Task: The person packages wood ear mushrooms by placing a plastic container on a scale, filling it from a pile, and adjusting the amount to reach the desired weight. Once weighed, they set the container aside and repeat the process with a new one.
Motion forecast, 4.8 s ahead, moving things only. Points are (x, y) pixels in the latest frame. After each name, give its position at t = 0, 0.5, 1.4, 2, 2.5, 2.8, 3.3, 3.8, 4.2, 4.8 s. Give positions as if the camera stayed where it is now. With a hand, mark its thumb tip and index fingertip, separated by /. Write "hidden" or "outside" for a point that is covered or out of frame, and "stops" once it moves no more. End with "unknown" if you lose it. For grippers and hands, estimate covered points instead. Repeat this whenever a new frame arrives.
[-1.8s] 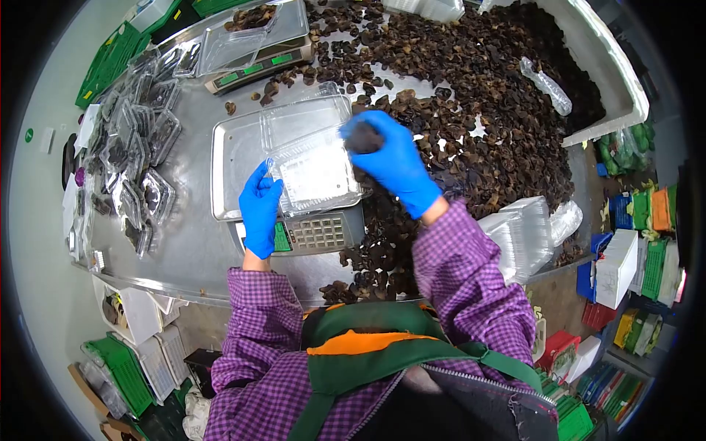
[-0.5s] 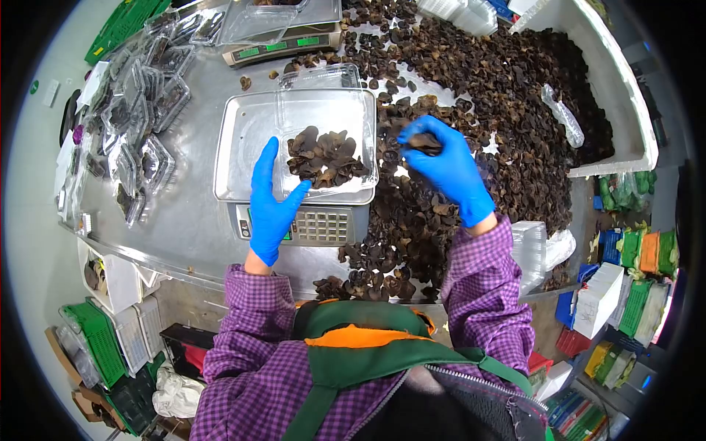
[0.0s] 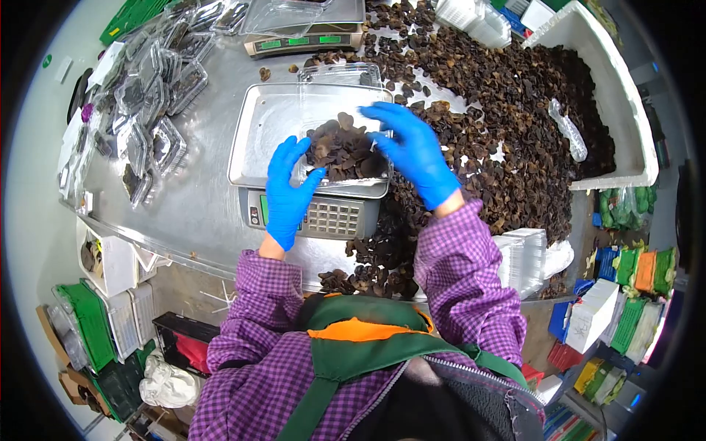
clear plastic clamshell container: (344, 130) (344, 130) (344, 130) (344, 130) (342, 128) (338, 124) (338, 132) (340, 146) (336, 142) (336, 142)
handful of wood ear mushrooms: (344, 150) (344, 150) (344, 150) (344, 150) (344, 150) (344, 150) (344, 150) (339, 140) stops
left hand: (317, 172)/(304, 141) (240, 156)/(234, 139) (225, 178)/(220, 163) (279, 103)/(276, 95) (275, 81)/(290, 70) (277, 83)/(290, 70) (282, 101)/(288, 88) (302, 176)/(296, 143) (250, 172)/(245, 150) (269, 142)/(270, 125)
right hand: (377, 140)/(368, 115) (412, 202)/(414, 194) (399, 150)/(401, 125) (411, 221)/(412, 213) (416, 195)/(420, 172) (350, 126)/(339, 109) (417, 138)/(415, 124) (383, 165)/(382, 159) (469, 229)/(483, 206) (490, 285)/(498, 275)

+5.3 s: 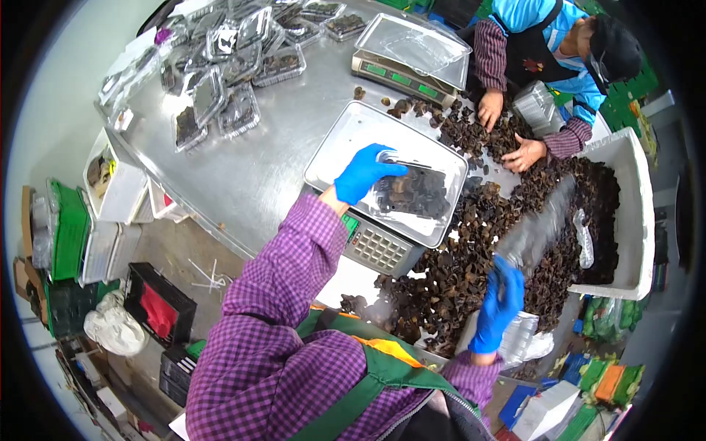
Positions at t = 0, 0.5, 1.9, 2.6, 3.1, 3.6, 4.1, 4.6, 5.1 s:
clear plastic clamshell container: (411, 190) (243, 86) hidden hidden hidden hidden hidden hidden hidden
clear plastic clamshell container: (536, 229) (410, 149) (418, 164) stops
handful of wood ear mushrooms: hidden hidden (499, 210) (411, 182) (418, 185) stops
left hand: (403, 170)/(400, 159) (268, 84)/(273, 79) (385, 174)/(376, 142) (387, 191)/(386, 155) (388, 194)/(385, 161) (418, 205)/(417, 163) (387, 187)/(382, 156) (332, 168)/(327, 150) (357, 167)/(356, 149)
right hand: (493, 277)/(498, 261) (459, 231)/(478, 204) (503, 218)/(510, 204) (418, 197)/(427, 155) (466, 243)/(477, 226) (436, 185)/(451, 163) (457, 186)/(463, 165) (482, 241)/(478, 232) (473, 211)/(470, 200)

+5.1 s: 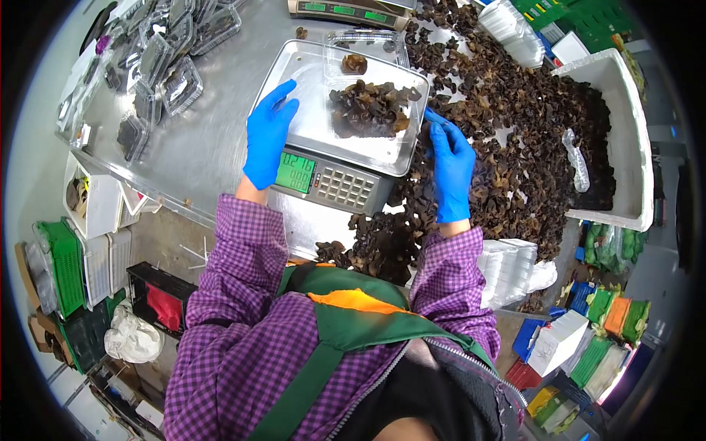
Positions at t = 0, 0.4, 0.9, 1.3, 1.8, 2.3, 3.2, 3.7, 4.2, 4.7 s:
clear plastic clamshell container: (368, 90) (368, 90) (368, 90) (368, 90) (368, 90) (372, 88) (361, 106) stops
clear plastic clamshell container: hidden hidden hidden hidden hidden hidden hidden hidden (485, 274) (518, 253)
handful of wood ear mushrooms: (371, 109) (371, 109) (371, 109) (371, 109) (371, 109) (371, 109) (359, 99) (359, 98) (359, 98) (358, 105)
left hand: (293, 103)/(290, 86) (335, 71)/(342, 45) (354, 69)/(363, 56) (419, 216)/(433, 192) (332, 104)/(336, 85) (315, 52)/(321, 43) (326, 131)/(315, 94) (267, 127)/(257, 105) (294, 101)/(290, 83) (343, 90)/(334, 80)
right hand: (437, 128)/(432, 117) (447, 141)/(459, 120) (425, 101)/(429, 95) (455, 165)/(456, 160) (436, 203)/(439, 205) (449, 185)/(445, 180) (406, 123)/(398, 128) (485, 226)/(506, 210) (476, 281)/(486, 275) (504, 270)/(513, 267)

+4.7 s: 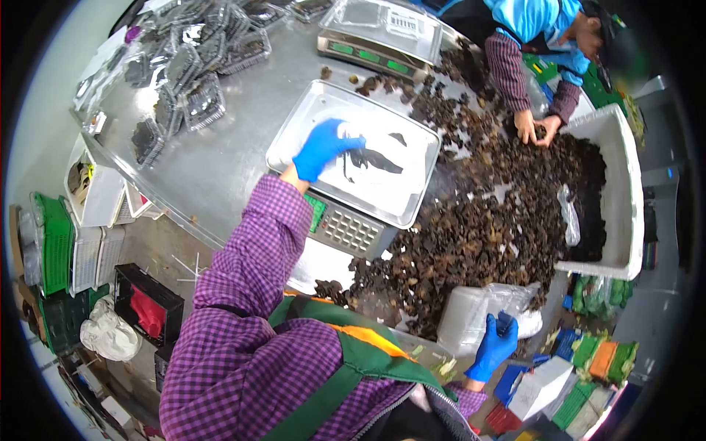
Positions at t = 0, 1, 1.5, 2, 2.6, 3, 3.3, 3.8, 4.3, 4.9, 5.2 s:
clear plastic clamshell container: (505, 303) (484, 237) (411, 121) (382, 139) stops
clear plastic clamshell container: hidden (431, 240) (480, 308) (472, 317) stops
handful of wood ear mushrooms: hidden hidden hidden hidden (452, 224) (475, 194) (420, 112) (370, 163) (374, 168) stops
left hand: (363, 142)/(355, 129) (429, 219)/(435, 170) (378, 150)/(379, 132) (350, 160)/(340, 132) (445, 257)/(457, 212) (477, 222)/(481, 176) (431, 145)/(428, 99) (373, 185)/(370, 140) (312, 179)/(309, 152) (301, 176)/(301, 155) (298, 173)/(298, 154)
right hand: (491, 318)/(500, 315) (447, 298)/(465, 286) (481, 326)/(492, 321) (510, 288)/(522, 279) (454, 236)/(470, 216) (472, 204)/(467, 183) (419, 124)/(417, 101) (371, 178)/(380, 142) (433, 214)/(454, 191) (435, 214)/(445, 205) (420, 194)/(427, 183)

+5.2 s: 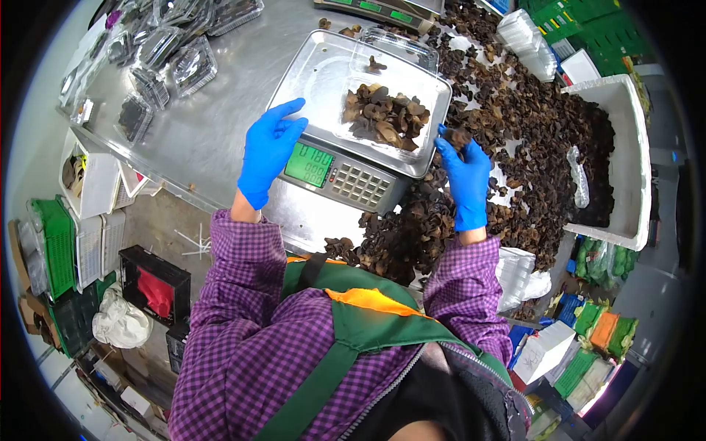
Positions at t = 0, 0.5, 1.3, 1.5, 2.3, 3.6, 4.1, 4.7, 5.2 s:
clear plastic clamshell container: (388, 96) (388, 96) (389, 96) (391, 92) (384, 109) (387, 105) (399, 111) (253, 26) (205, 46)
clear plastic clamshell container: (483, 276) (483, 276) (483, 276) (483, 276) (483, 276) (483, 276) (481, 278) (494, 210) (460, 152)
handful of wood ear mushrooms: (385, 116) (385, 116) (385, 116) (385, 116) (385, 104) (390, 101) (400, 104) (248, 16) hidden
left hand: (302, 123)/(300, 103) (316, 118)/(315, 98) (350, 60)/(353, 55) (347, 40)/(356, 41) (339, 126)/(339, 93) (332, 90)/(328, 77) (362, 112)/(357, 97) (219, 66)/(220, 59) (188, 69)/(177, 65)
right hand: (437, 141)/(443, 131) (413, 104)/(408, 90) (476, 176)/(480, 160) (461, 173)/(457, 162) (416, 145)/(413, 142) (491, 274)/(509, 255) (486, 273)/(490, 268) (494, 230)/(500, 221) (454, 191)/(458, 165)

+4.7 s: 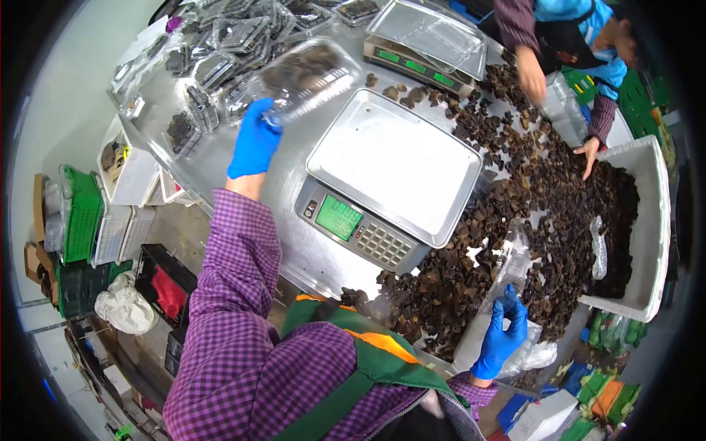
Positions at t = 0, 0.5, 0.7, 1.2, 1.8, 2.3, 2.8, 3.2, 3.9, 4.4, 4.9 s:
clear plastic clamshell container: (303, 79) (241, 91) stops
clear plastic clamshell container: (507, 281) (489, 225) (448, 182) (440, 178) (433, 178) (429, 172) (432, 174) stops
handful of wood ear mushrooms: hidden hidden hidden hidden (476, 256) (423, 193) (427, 189) stops
left hand: (269, 112)/(270, 105) (240, 104)/(230, 96) (318, 129)/(307, 107) (396, 178)/(395, 147) (392, 185)/(395, 154) (393, 187)/(394, 156) (390, 188)/(393, 161) (393, 190)/(395, 166) (411, 210)/(403, 162) (409, 203)/(403, 165) (359, 165)/(357, 144)
right hand: (500, 303)/(507, 296) (465, 266)/(472, 243) (432, 247)/(443, 216) (477, 271)/(504, 266) (474, 262)/(481, 249) (429, 208)/(461, 171) (472, 213)/(499, 191) (467, 241)/(477, 230) (421, 192)/(446, 166) (449, 206)/(450, 194) (460, 259)/(468, 247)

